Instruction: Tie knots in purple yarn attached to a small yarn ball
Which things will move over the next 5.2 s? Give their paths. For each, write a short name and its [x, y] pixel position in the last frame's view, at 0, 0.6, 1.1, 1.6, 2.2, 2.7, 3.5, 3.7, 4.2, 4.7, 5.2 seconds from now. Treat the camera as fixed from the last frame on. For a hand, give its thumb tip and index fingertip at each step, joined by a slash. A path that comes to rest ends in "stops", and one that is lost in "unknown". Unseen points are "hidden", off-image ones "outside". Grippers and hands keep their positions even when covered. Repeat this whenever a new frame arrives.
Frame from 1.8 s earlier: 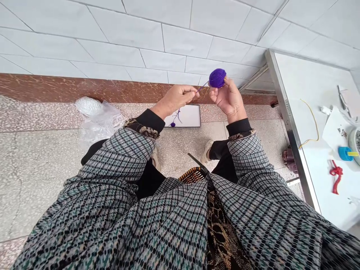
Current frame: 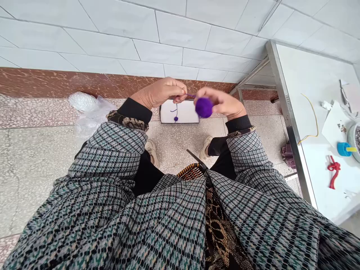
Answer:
large purple yarn ball: [204, 107] [291, 60] [315, 68] [313, 71] [199, 82] [193, 106] [225, 62] [201, 92] [201, 86] [212, 96] [228, 60]
small purple yarn ball: [175, 119] [196, 121] [194, 120] [191, 119] [191, 118] [190, 120] [190, 120] [190, 120] [190, 120] [189, 116] [187, 116]
left hand: [192, 96]/[180, 101] [161, 66]/[155, 68] [138, 72]/[144, 75] [78, 27]/[73, 35] [191, 80]/[195, 87] [184, 97]/[184, 101] [190, 99]/[189, 103] [191, 106]/[190, 110] [191, 107]/[190, 112] [184, 89]/[182, 94] [182, 105]/[177, 108]
right hand: [204, 111]/[198, 96] [295, 64]/[296, 64] [313, 75]/[308, 80] [307, 80]/[312, 83] [197, 78]/[197, 79] [196, 111]/[191, 98] [225, 61]/[217, 66] [194, 95]/[198, 86] [195, 86]/[200, 80] [218, 100]/[197, 89] [228, 63]/[216, 64]

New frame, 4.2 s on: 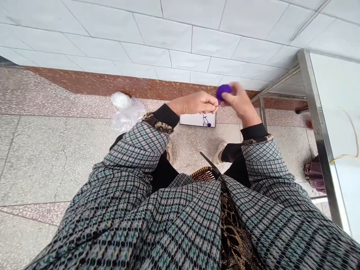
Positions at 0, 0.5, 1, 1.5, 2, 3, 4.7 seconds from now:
large purple yarn ball: [223, 92] [236, 103] [256, 69] [256, 72] [254, 91] [220, 90] [228, 110]
left hand: [213, 111]/[212, 116] [208, 95]/[206, 99] [205, 109]/[200, 112] [207, 104]/[203, 107] [211, 96]/[205, 102] unknown
right hand: [218, 92]/[223, 87] [243, 107]/[221, 95] [255, 73]/[241, 73] [252, 80]/[238, 76] [256, 100]/[234, 84] [222, 87]/[216, 86] [228, 111]/[216, 104]

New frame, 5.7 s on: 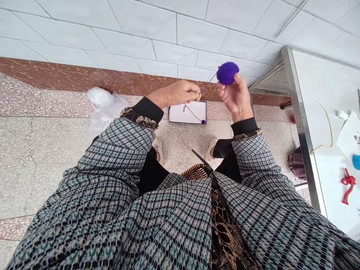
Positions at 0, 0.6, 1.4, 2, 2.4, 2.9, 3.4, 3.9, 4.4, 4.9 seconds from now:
large purple yarn ball: [227, 73] [214, 108] [227, 72] [238, 68] [224, 101] [233, 71] [222, 73] [226, 68] [226, 81] [240, 76]
left hand: [197, 97]/[196, 102] [199, 95]/[197, 98] [202, 112]/[199, 115] [200, 94]/[195, 99] [198, 93]/[194, 97] [199, 106]/[197, 109] [199, 104]/[199, 108] [199, 102]/[199, 108] [200, 103]/[196, 106] [204, 101]/[199, 105]
right hand: [228, 70]/[219, 73] [214, 110]/[203, 100] [222, 75]/[225, 69] [241, 71]/[227, 68] [228, 102]/[211, 93] [228, 70]/[229, 73] [217, 77]/[218, 75] [216, 69]/[212, 72] [225, 81]/[216, 79] [237, 75]/[227, 72]

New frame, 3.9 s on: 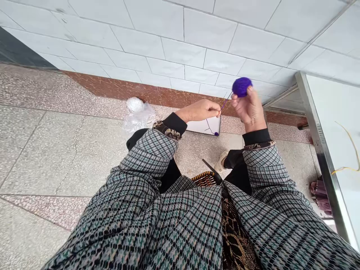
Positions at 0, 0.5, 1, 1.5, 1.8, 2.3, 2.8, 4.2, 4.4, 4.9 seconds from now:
large purple yarn ball: [242, 87] [242, 98] [254, 94] [239, 102] [258, 93] [252, 91] [249, 91] [237, 102] [225, 123] [224, 119]
small purple yarn ball: [216, 133] [215, 130] [217, 133] [217, 133] [219, 132] [213, 132] [207, 131] [211, 131] [209, 132] [217, 132]
left hand: [216, 113]/[215, 118] [217, 114]/[213, 117] [220, 113]/[216, 116] [219, 120]/[215, 124] [216, 113]/[213, 117] [217, 118]/[214, 122] [217, 117]/[215, 121] [215, 121]/[208, 124] [213, 107]/[209, 111] [213, 108]/[210, 113]
right hand: [233, 88]/[229, 90] [241, 97]/[232, 95] [252, 93]/[242, 90] [231, 104]/[234, 100] [251, 98]/[243, 94] [248, 92]/[242, 93] [251, 89]/[242, 90] [233, 105]/[237, 101] [227, 124]/[222, 113] [227, 120]/[223, 110]

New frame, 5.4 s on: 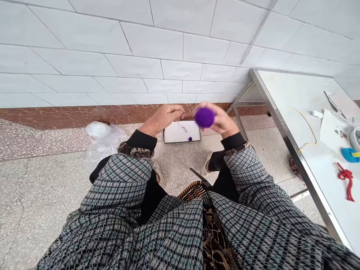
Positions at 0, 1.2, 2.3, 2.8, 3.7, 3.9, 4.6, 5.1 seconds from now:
large purple yarn ball: [205, 117] [223, 90] [208, 97] [217, 92] [222, 89] [195, 117] [192, 121] [192, 121]
left hand: [183, 116]/[182, 122] [187, 114]/[187, 117] [189, 126]/[188, 130] [186, 122]/[185, 126] [183, 121]/[183, 125] [187, 126]/[185, 130] stops
right hand: [204, 119]/[198, 110] [223, 88]/[216, 89] [197, 100]/[198, 96] [209, 90]/[204, 92] [212, 90]/[207, 92] [189, 117]/[191, 110] [188, 123]/[190, 115] [186, 120]/[187, 114]

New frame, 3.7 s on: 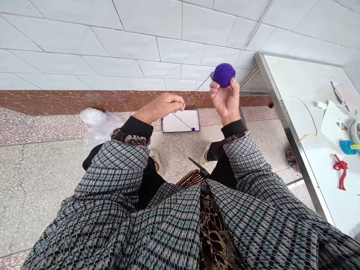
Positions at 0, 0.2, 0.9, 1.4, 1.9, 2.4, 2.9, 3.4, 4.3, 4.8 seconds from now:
large purple yarn ball: [224, 74] [194, 105] [192, 109] [191, 109] [193, 102] [194, 102] [192, 104] [190, 110] [209, 81] [233, 71]
small purple yarn ball: [193, 129] [195, 127] [193, 125] [195, 129] [194, 129] [194, 129] [178, 128] [176, 126] [180, 129] [180, 129]
left hand: [182, 108]/[181, 114] [186, 114]/[184, 118] [184, 116]/[181, 120] [184, 114]/[183, 118] [185, 114]/[184, 120] [186, 116]/[184, 120] [184, 114]/[183, 118] [185, 113]/[183, 117] [185, 111]/[185, 115] [180, 96]/[179, 99]
right hand: [214, 75]/[208, 78] [189, 105]/[191, 97] [187, 111]/[189, 103] [185, 107]/[186, 102] [186, 103]/[189, 97] [186, 101]/[190, 97] [188, 101]/[191, 98] [185, 106]/[188, 101] [216, 78]/[201, 81] [238, 68]/[227, 74]

